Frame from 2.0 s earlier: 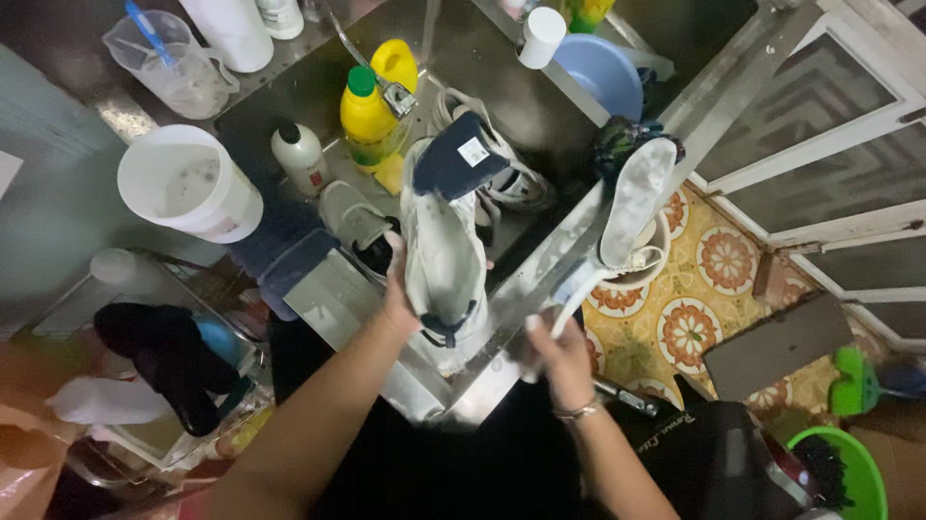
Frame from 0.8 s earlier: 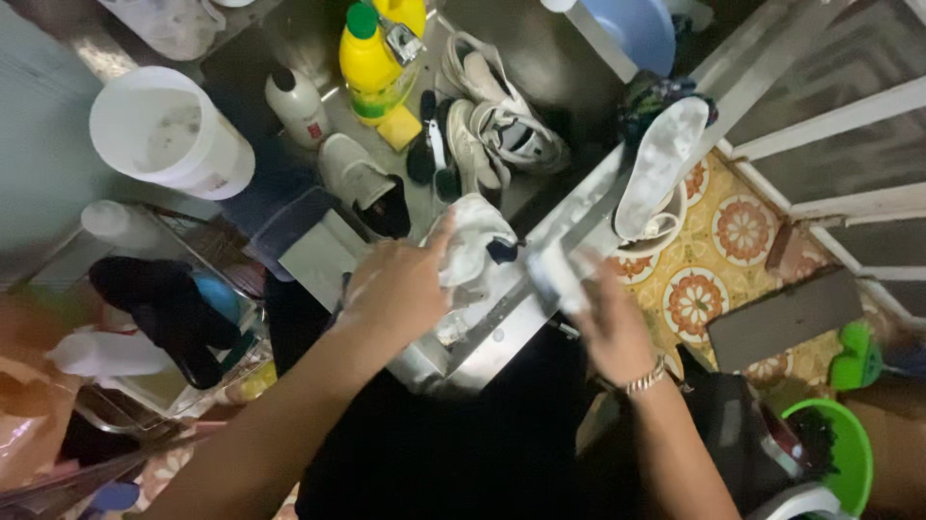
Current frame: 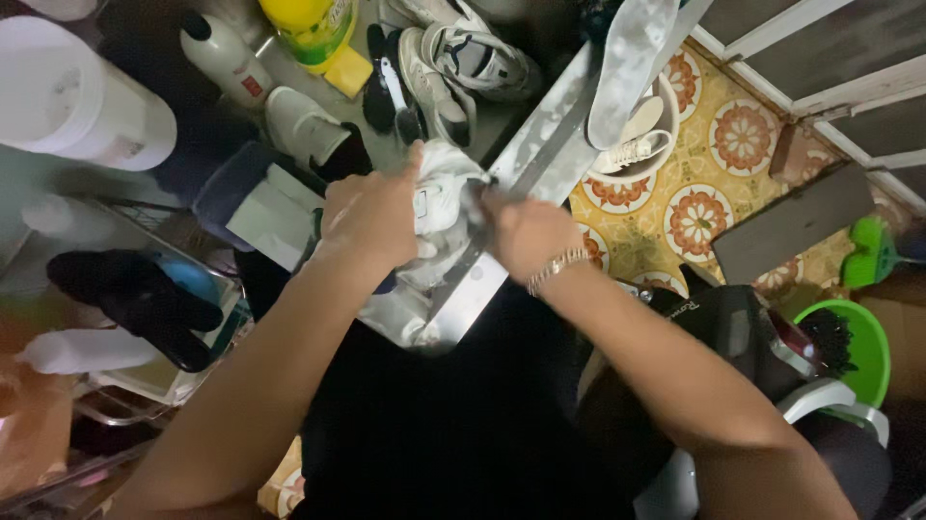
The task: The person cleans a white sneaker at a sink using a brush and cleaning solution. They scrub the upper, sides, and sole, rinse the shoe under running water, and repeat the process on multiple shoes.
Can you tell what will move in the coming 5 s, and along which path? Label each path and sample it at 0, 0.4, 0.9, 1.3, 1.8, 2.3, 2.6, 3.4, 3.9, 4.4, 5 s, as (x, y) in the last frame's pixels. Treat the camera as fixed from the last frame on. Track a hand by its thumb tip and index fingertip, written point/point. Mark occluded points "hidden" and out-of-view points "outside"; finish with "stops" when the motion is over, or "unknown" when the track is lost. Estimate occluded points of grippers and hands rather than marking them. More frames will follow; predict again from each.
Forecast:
white scrub brush: (479, 207) (477, 205) (459, 255) (455, 246) (469, 219) (462, 244) (439, 257) (464, 234) (456, 243) (475, 226) (456, 256)
left hand: (421, 253)/(414, 145) (406, 257)/(409, 151) (391, 256)/(444, 160) (390, 262)/(436, 154) (391, 253)/(446, 154) (393, 262)/(444, 153) (388, 256)/(444, 155) (390, 235)/(440, 157) (398, 213)/(449, 160) (401, 220)/(447, 163) (404, 229)/(451, 164)
right hand: (475, 244)/(478, 223) (481, 238)/(489, 218) (476, 249)/(470, 227) (465, 253)/(460, 230) (475, 244)/(469, 221) (478, 240)/(466, 218) (464, 255)/(450, 225) (478, 246)/(463, 223) (459, 257)/(464, 235) (478, 237)/(474, 218) (468, 255)/(464, 220)

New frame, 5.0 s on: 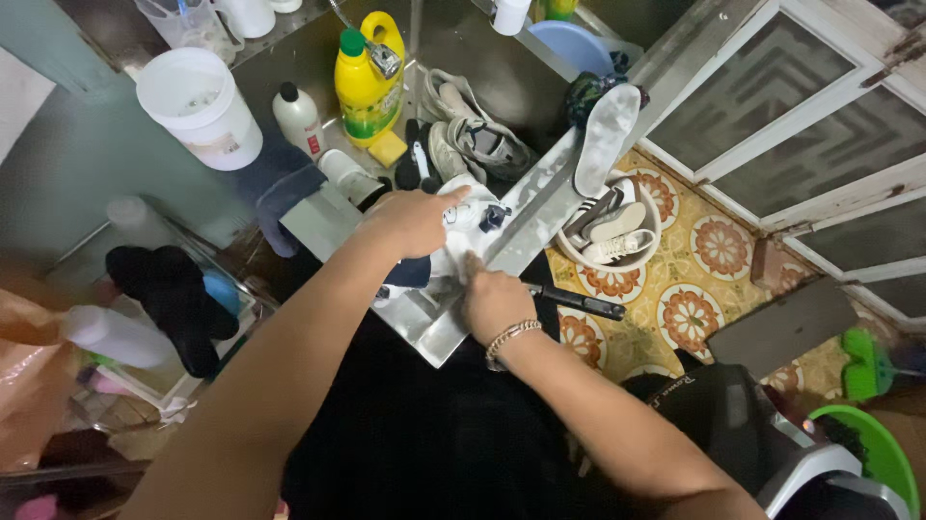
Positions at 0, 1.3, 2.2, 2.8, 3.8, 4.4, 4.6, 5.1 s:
white sneaker with navy tongue: (456, 234) (458, 235) (459, 236) (463, 237) (438, 249) (446, 250) (424, 239) (434, 218)
white scrub brush: (467, 266) (485, 245) (496, 247) (482, 273) (515, 245) (522, 218) (498, 212) (506, 184)
left hand: (430, 229)/(470, 185) (427, 237)/(470, 190) (431, 241)/(471, 191) (430, 243)/(469, 192) (421, 276)/(408, 208) (397, 253)/(383, 187) (401, 234)/(375, 181) (358, 201)/(370, 172)
right hand: (478, 264)/(476, 238) (495, 262)/(494, 248) (494, 263)/(492, 251) (486, 274)/(481, 246) (460, 293)/(479, 265) (476, 277)/(488, 241) (466, 272)/(469, 231) (473, 249)/(474, 213)

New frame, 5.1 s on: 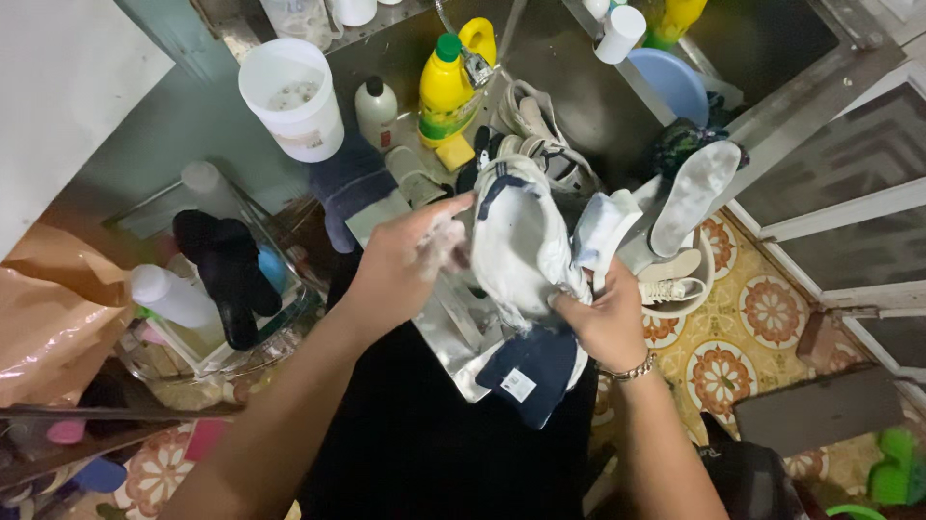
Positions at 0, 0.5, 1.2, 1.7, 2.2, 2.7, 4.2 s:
white sneaker with navy tongue: (522, 260) (521, 287) (475, 265) (468, 275) (462, 282) (460, 269) (473, 119)
white scrub brush: (602, 238) (586, 236) (591, 249) (581, 263) (490, 376) (599, 289) hidden
left hand: (455, 233)/(471, 202) (468, 309)/(486, 230) (453, 322)/(439, 299) (433, 321)/(418, 292) (418, 295)/(413, 289) (416, 293)/(421, 270) (498, 164)/(475, 138)
right hand: (551, 295)/(560, 260) (564, 316)/(556, 277) (543, 278)/(555, 272) (501, 270)/(515, 264) (471, 343)/(490, 341) (536, 267)/(523, 257) outside

